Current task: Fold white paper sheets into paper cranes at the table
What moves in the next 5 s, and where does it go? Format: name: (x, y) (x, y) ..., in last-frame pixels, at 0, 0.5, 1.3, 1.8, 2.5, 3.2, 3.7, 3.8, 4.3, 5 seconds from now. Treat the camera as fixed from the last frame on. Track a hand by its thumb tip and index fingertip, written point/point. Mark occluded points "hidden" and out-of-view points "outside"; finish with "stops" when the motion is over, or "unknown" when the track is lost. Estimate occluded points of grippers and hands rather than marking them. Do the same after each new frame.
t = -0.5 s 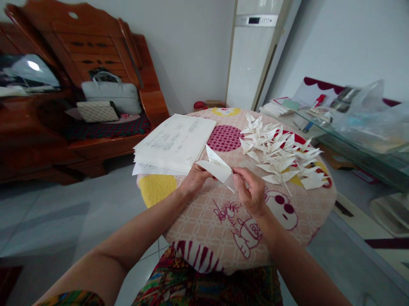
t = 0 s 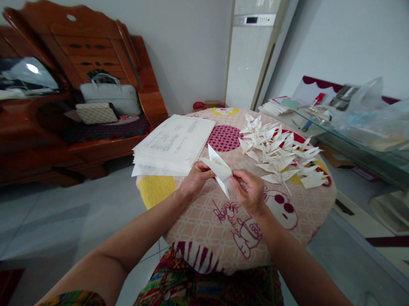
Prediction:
left hand: (220, 173)/(218, 172) (220, 171)/(217, 172) (229, 168)/(223, 168) (231, 166)/(223, 169) (225, 170)/(221, 168) (227, 173)/(224, 175) (226, 171)/(223, 173) (226, 170)/(223, 173) (223, 162)/(220, 171) (215, 160)/(215, 172)
right hand: (230, 180)/(227, 176) (232, 180)/(226, 175) (224, 180)/(227, 183) (221, 178)/(223, 183) (227, 176)/(226, 182) (231, 171)/(233, 181) (234, 171)/(232, 179) (234, 171)/(232, 178) (231, 172)/(231, 180) (230, 180)/(234, 185)

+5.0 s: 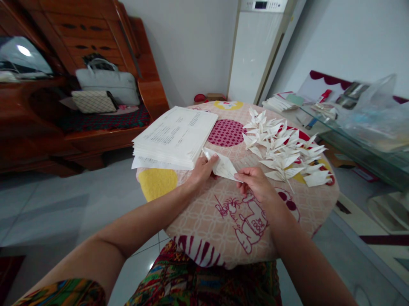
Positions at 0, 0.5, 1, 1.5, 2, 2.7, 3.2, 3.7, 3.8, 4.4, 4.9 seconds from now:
partly folded white paper crane: (223, 167) (228, 172) (231, 174) (227, 173) stops
left hand: (218, 155)/(217, 167) (218, 166)/(233, 160) (224, 174)/(229, 175) (222, 171)/(223, 172) (216, 164)/(220, 161) (220, 165)/(218, 171) (205, 161)/(215, 164) (213, 162)/(213, 165) (212, 162)/(213, 165) (212, 164)/(210, 166) (216, 166)/(221, 163)
right hand: (233, 176)/(237, 181) (242, 179)/(244, 184) (242, 174)/(242, 172) (233, 178)/(227, 176) (232, 179)/(227, 174) (232, 178)/(225, 172) (230, 181)/(223, 176) stops

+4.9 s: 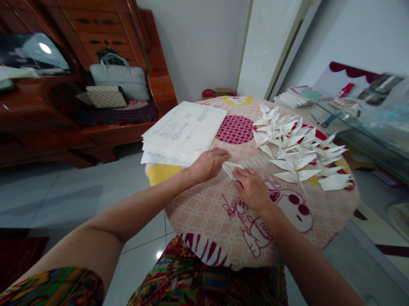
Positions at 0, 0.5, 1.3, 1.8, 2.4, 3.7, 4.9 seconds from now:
partly folded white paper crane: (232, 170) (231, 169) (231, 170) (232, 170) (247, 166) (250, 162) (238, 172)
left hand: (224, 164)/(229, 161) (234, 191)/(237, 170) (227, 182)/(224, 163) (221, 163)/(219, 159) (245, 154)/(241, 147) (247, 163)/(244, 152) (233, 163)/(229, 165)
right hand: (236, 181)/(231, 175) (237, 182)/(230, 174) (236, 181)/(231, 175) (237, 181)/(230, 176) (254, 161)/(250, 167) (256, 163)/(258, 154) (243, 168)/(246, 174)

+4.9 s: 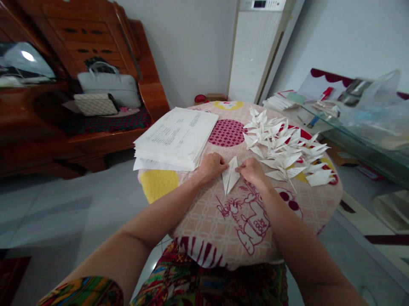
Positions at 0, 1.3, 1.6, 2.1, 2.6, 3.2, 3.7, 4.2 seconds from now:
left hand: (226, 165)/(222, 167) (223, 166)/(223, 168) (223, 166)/(224, 167) (230, 169)/(236, 172) (230, 173)/(237, 174) (233, 173)/(234, 173) stops
right hand: (236, 169)/(239, 175) (236, 169)/(238, 172) (236, 169)/(238, 171) (238, 173)/(238, 173) (238, 178)/(233, 180) (243, 192)/(231, 187) (240, 196)/(227, 193) (240, 193)/(227, 192)

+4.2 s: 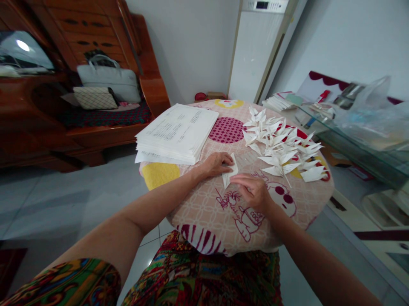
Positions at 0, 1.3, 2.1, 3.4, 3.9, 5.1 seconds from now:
left hand: (231, 170)/(233, 168) (227, 166)/(234, 167) (227, 168)/(234, 166) (231, 164)/(234, 162) (221, 152)/(224, 153) (236, 159)/(232, 163)
right hand: (238, 186)/(226, 184) (236, 195)/(219, 191) (226, 185)/(220, 175) (226, 187)/(220, 176) (226, 187)/(220, 175) (244, 150)/(244, 155)

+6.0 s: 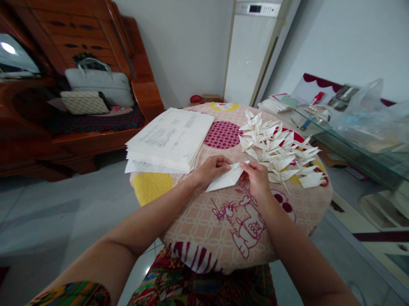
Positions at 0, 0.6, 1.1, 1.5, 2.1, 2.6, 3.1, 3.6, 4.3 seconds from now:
left hand: (231, 167)/(229, 169) (223, 171)/(228, 171) (227, 182)/(230, 186) (226, 184)/(230, 185) (227, 185)/(229, 185) (227, 185)/(228, 185) (227, 183)/(226, 186) (225, 184)/(225, 187) (226, 186)/(228, 188)
right hand: (239, 162)/(242, 170) (244, 180)/(248, 185) (251, 181)/(255, 186) (236, 186)/(236, 190) (239, 186)/(237, 191) (237, 186)/(236, 190) (233, 186)/(231, 187) (233, 186)/(231, 188) (239, 187)/(237, 192)

